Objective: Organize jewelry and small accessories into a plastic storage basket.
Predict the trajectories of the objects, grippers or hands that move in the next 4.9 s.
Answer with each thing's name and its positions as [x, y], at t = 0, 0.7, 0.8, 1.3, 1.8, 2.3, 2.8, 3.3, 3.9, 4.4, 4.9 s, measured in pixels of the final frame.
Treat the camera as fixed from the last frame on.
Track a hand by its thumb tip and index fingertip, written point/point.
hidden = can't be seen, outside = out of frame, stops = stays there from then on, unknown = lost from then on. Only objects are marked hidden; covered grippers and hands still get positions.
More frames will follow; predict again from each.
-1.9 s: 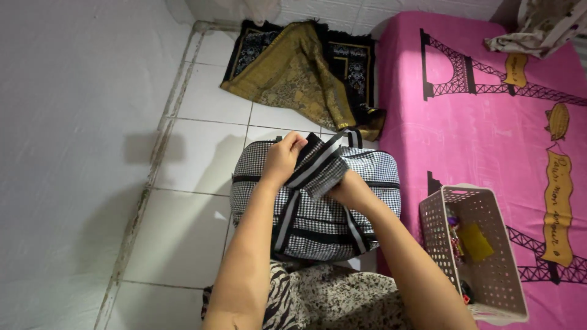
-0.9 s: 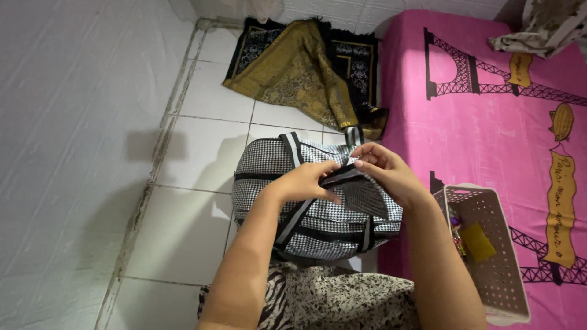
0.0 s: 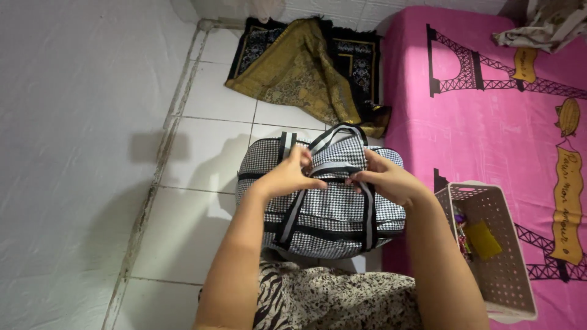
left hand: [321, 176]/[308, 161] [319, 179]/[318, 179] [314, 179]/[309, 182] [303, 185]/[302, 183] [336, 174]/[332, 166] [323, 160]/[324, 153] [319, 147]/[330, 152] [326, 151]/[336, 160] [314, 153]/[322, 160] [318, 151]/[325, 159] [323, 149]/[336, 149]
right hand: [355, 176]/[346, 158] [360, 183]/[356, 165] [354, 184]/[349, 166] [316, 157]/[313, 143] [338, 139]/[332, 139] [360, 160]/[358, 156] [364, 151]/[374, 142] [358, 154]/[356, 134] [355, 151]/[366, 121] [349, 169]/[343, 159] [339, 159]/[343, 155]

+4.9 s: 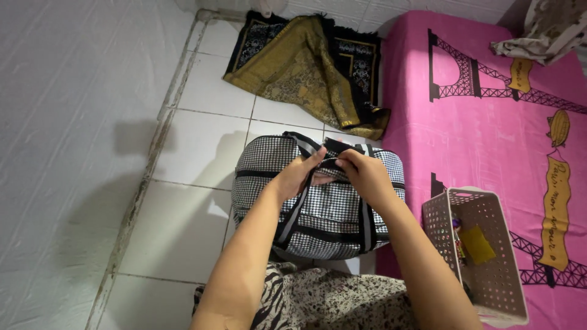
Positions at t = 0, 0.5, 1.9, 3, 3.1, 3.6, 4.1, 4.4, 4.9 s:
houndstooth duffel bag: [319, 197] [317, 198] [321, 197] [320, 197] [320, 196] [321, 197] [317, 196] [319, 198] [322, 186]
left hand: [323, 150]/[336, 151] [324, 162]/[333, 140] [322, 155]/[333, 140] [321, 161]/[323, 149] [319, 160]/[323, 150] [316, 159]/[322, 160] [318, 171]/[317, 159] [323, 169]/[323, 158] [333, 142]/[303, 129]
right hand: [339, 162]/[342, 158] [339, 164]/[348, 161] [344, 170]/[344, 151] [350, 168]/[346, 154] [350, 169]/[344, 156] [352, 171]/[342, 169] [363, 188]/[344, 157] [349, 177]/[349, 168] [353, 175]/[352, 176]

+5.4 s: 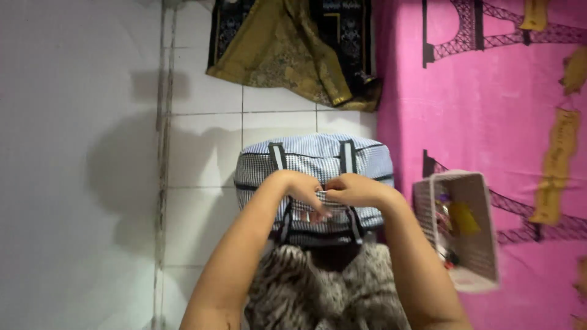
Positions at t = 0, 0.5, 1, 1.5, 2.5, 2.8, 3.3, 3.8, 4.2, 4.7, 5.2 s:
houndstooth duffel bag: [314, 188] [319, 205] [331, 239] [333, 193] [344, 207] [339, 217] outside outside outside outside outside
left hand: [324, 219]/[312, 219] [339, 220]/[327, 214] [347, 225]/[335, 222] [353, 237]/[343, 233] [403, 189]/[349, 214] outside/[397, 313] outside outside outside outside outside
right hand: [327, 194]/[322, 189] [335, 232]/[343, 229] [346, 258]/[351, 253] [353, 238]/[359, 232] [426, 181]/[379, 228] outside/[403, 323] outside outside outside outside outside

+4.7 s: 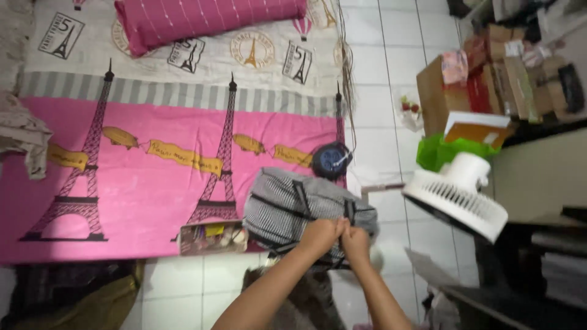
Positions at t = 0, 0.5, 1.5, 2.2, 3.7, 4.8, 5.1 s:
houndstooth duffel bag: [310, 216] [303, 186] [299, 184] [319, 189] stops
beige perforated plastic basket: [214, 237] [214, 237] [214, 237] [224, 203] [211, 213] [189, 234] [189, 234]
small clear pink pouch: hidden hidden [218, 174] [218, 174] [229, 190] [182, 213] [176, 212]
left hand: [343, 220]/[333, 232] [334, 179]/[331, 186] [291, 193]/[290, 175] [229, 224]/[215, 207] [178, 216]/[173, 205] [195, 215]/[191, 202] [185, 213]/[177, 202]
right hand: [344, 219]/[345, 236] [334, 178]/[336, 193] [321, 198]/[313, 180] [243, 218]/[237, 203] [232, 197]/[234, 184] [187, 223]/[190, 207] [196, 211]/[193, 204]

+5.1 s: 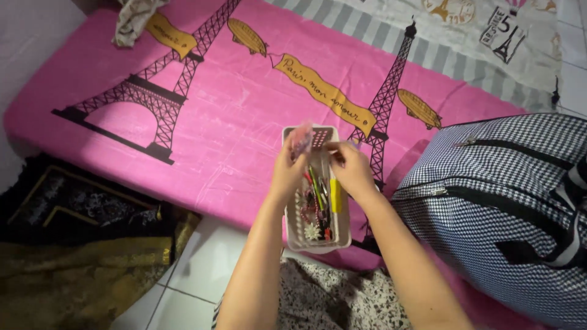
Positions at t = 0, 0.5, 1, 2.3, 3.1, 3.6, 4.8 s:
flat yellow packet: [335, 195] [335, 195] [335, 195] [335, 195] [335, 195] [335, 195] [314, 149]
thin lime green stick: [316, 188] [316, 188] [316, 188] hidden [342, 181] hidden hidden
right hand: [331, 153]/[328, 142] [320, 160]/[314, 142] [321, 177]/[321, 172] [313, 156]/[311, 151] [317, 145]/[319, 146] [319, 167]/[320, 160] [327, 111]/[333, 108]

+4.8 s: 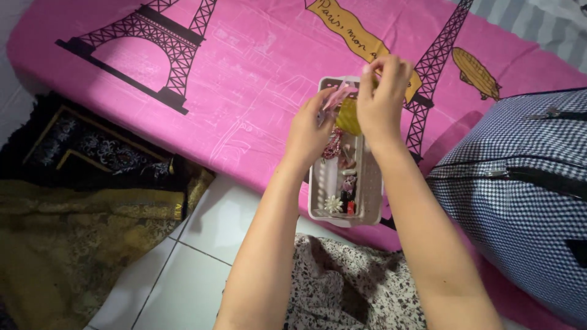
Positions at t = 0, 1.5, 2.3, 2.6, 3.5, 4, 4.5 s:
small clear pink pouch: [337, 97] [333, 95] [344, 112] [344, 115] [351, 115] [353, 126] [355, 127]
flat yellow packet: [349, 116] [347, 103] stops
small light blue hair clip: hidden hidden [365, 98] [369, 100] [383, 107] hidden hidden
left hand: [332, 115]/[332, 87] [330, 110]/[323, 89] [342, 125]/[340, 110] [346, 127]/[350, 109] [348, 129]/[351, 113] [348, 142]/[358, 121] [354, 138]/[358, 122]
right hand: [366, 71]/[374, 68] [334, 132]/[338, 128] [374, 99]/[370, 87] [369, 108]/[364, 96] [376, 113]/[372, 100] [368, 128]/[359, 122] [365, 134]/[357, 119]

